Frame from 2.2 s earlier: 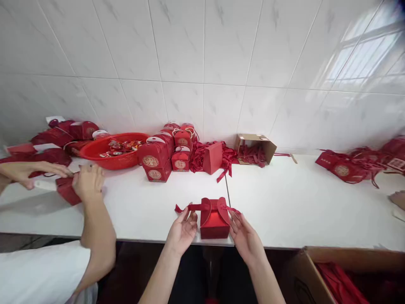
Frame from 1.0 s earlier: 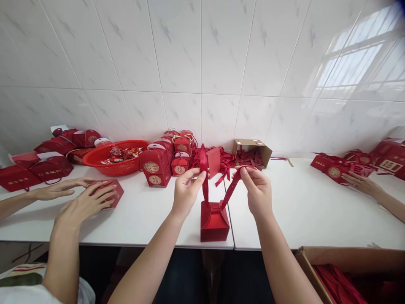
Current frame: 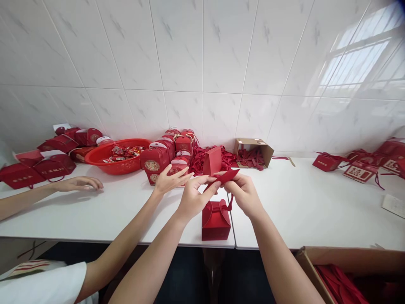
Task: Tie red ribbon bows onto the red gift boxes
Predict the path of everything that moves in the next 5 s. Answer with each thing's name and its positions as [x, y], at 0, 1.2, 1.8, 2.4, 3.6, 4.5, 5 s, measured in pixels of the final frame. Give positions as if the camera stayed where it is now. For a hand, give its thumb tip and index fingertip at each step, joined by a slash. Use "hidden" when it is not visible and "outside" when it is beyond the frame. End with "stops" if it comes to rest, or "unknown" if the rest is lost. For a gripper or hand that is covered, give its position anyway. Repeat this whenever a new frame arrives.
shiny red gift box: [216, 221] [216, 221] [217, 221] [217, 221] [216, 227] [216, 223] [206, 225]
red satin ribbon: [223, 179] [217, 203] [217, 210] [217, 210] [215, 212] [215, 212] [205, 216]
left hand: [222, 183]/[223, 185] [166, 207]/[169, 206] [210, 209]/[204, 206] [199, 222]/[196, 226] [213, 215]/[222, 219] [207, 213]/[205, 221] [194, 209]/[196, 213]
right hand: [224, 182]/[215, 178] [268, 204]/[263, 200] [225, 209]/[225, 197] [234, 213]/[234, 221] [221, 219]/[220, 219] [232, 211]/[232, 213] [221, 247]/[218, 203]

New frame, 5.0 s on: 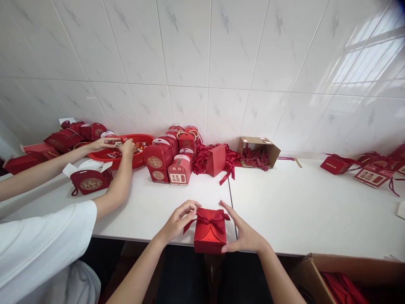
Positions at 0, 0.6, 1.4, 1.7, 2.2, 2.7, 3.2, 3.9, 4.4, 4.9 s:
shiny red gift box: [210, 231] [308, 158] stops
red satin ribbon: [209, 220] [311, 152] stops
matte red gift box with cream label: [180, 171] [180, 167] [200, 213] [200, 207] [202, 206] [206, 218] [208, 217] [205, 218] [205, 219] [211, 223]
red satin ribbon: [225, 176] [225, 176] [227, 182] [225, 196] [226, 212] [227, 222] [226, 225] [223, 226] [220, 216] [248, 268]
left hand: [196, 209]/[198, 212] [189, 175]/[168, 168] [189, 220]/[186, 194] [196, 220]/[201, 197] [212, 219]/[210, 201] [209, 231]/[217, 215] [208, 228]/[218, 215] [210, 228]/[219, 212] [211, 223]/[219, 200] [211, 205]/[198, 189]
right hand: [223, 249]/[221, 203] [251, 197]/[252, 186] [228, 194]/[224, 193] [233, 216]/[223, 208] [231, 248]/[224, 239] [231, 243]/[230, 257] [220, 218]/[221, 231] [216, 216]/[219, 229] [219, 213]/[215, 214] [306, 270]/[290, 270]

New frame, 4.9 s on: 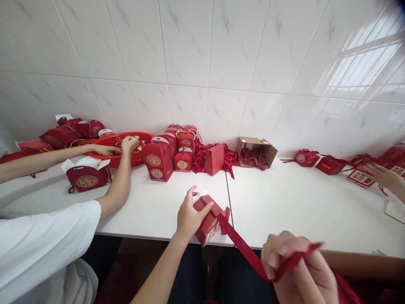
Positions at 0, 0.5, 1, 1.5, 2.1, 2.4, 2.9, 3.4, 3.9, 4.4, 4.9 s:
matte red gift box with cream label: [209, 220] [207, 224] [207, 230] [207, 232] [208, 228] [215, 224] stops
red satin ribbon: [247, 250] [217, 221] [216, 224] [215, 223] [205, 210] [217, 210] [215, 208] [207, 208] [201, 213] [201, 206] [203, 205]
left hand: [210, 202]/[197, 187] [199, 200]/[194, 190] [200, 208]/[197, 200] [199, 201]/[195, 212] [178, 203]/[177, 202] [203, 211]/[202, 215] [208, 213]/[211, 205] [192, 211]/[191, 210] [179, 218]/[177, 215] [191, 212]/[196, 215] [162, 205]/[169, 200]
right hand: [298, 258]/[284, 258] [213, 203]/[215, 215] [204, 208]/[207, 217] [202, 210]/[210, 218] [234, 223]/[237, 241] [231, 214]/[226, 219] [226, 213]/[222, 202] [243, 209]/[241, 211] [237, 215]/[236, 218] [241, 216]/[240, 218] [256, 210]/[253, 210]

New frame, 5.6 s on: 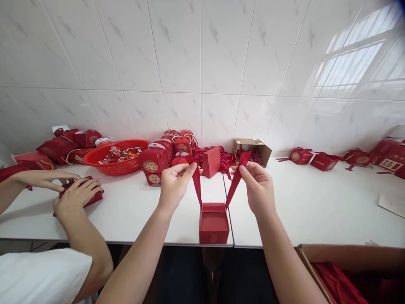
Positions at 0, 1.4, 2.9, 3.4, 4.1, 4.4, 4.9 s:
red satin ribbon: [214, 205] [213, 186] [211, 212] [212, 217] stops
left hand: [196, 165]/[199, 169] [194, 187]/[193, 188] [205, 212]/[201, 206] [201, 225]/[200, 230] [209, 219]/[217, 220] [211, 220]/[219, 224] [200, 218]/[202, 220]
right hand: [241, 168]/[241, 165] [234, 191]/[226, 185] [217, 221]/[219, 203] [235, 211]/[234, 217] [216, 221]/[216, 224] [218, 224]/[221, 225] [225, 219]/[224, 221]

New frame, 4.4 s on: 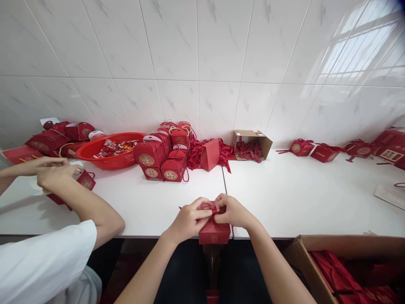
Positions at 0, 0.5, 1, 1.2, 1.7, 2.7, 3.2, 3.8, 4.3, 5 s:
matte red gift box with cream label: [214, 225] [213, 222] [213, 222] [213, 222] [209, 224] [311, 156] stops
red satin ribbon: [213, 210] [211, 210] [212, 211] [212, 212] [209, 213] [313, 148] stops
red gift box with cord handle: [173, 168] [173, 168] [173, 168] [173, 168] [173, 168] [200, 190] [202, 200] [202, 204] stops
red satin ribbon: hidden hidden hidden hidden hidden [226, 166] [225, 175] [227, 247] [226, 253] [267, 227]
left hand: [209, 215]/[217, 218] [197, 212]/[200, 214] [203, 206]/[205, 215] [199, 208]/[194, 216] [181, 206]/[182, 202] [193, 205]/[192, 192] [197, 214]/[195, 199] [221, 266]/[225, 293] [221, 266]/[222, 285] [198, 213]/[193, 202]
right hand: [217, 219]/[219, 220] [224, 213]/[223, 215] [228, 210]/[228, 213] [230, 214]/[230, 217] [222, 236]/[227, 196] [228, 178]/[228, 171] [229, 189]/[223, 187] [231, 248]/[228, 243] [232, 257]/[228, 260] [276, 207]/[273, 212]

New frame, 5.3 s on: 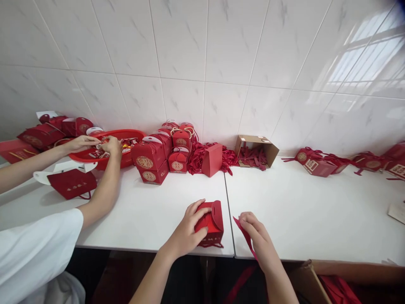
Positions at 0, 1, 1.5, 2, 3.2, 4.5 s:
red gift box with cord handle: [209, 224] [212, 233] [211, 233] [208, 240] [214, 237] [214, 237]
red satin ribbon: [248, 242] [236, 253] [262, 249] [215, 243] [192, 221] [201, 219]
left hand: [203, 226]/[211, 211] [212, 214]/[215, 216] [197, 219]/[197, 214] [194, 216]/[193, 215] [164, 219]/[159, 225] [189, 225]/[193, 237]
right hand: [241, 219]/[242, 231] [220, 217]/[217, 208] [310, 248]/[322, 243] [206, 216]/[205, 220] [243, 215]/[239, 212] [238, 232]/[229, 232]

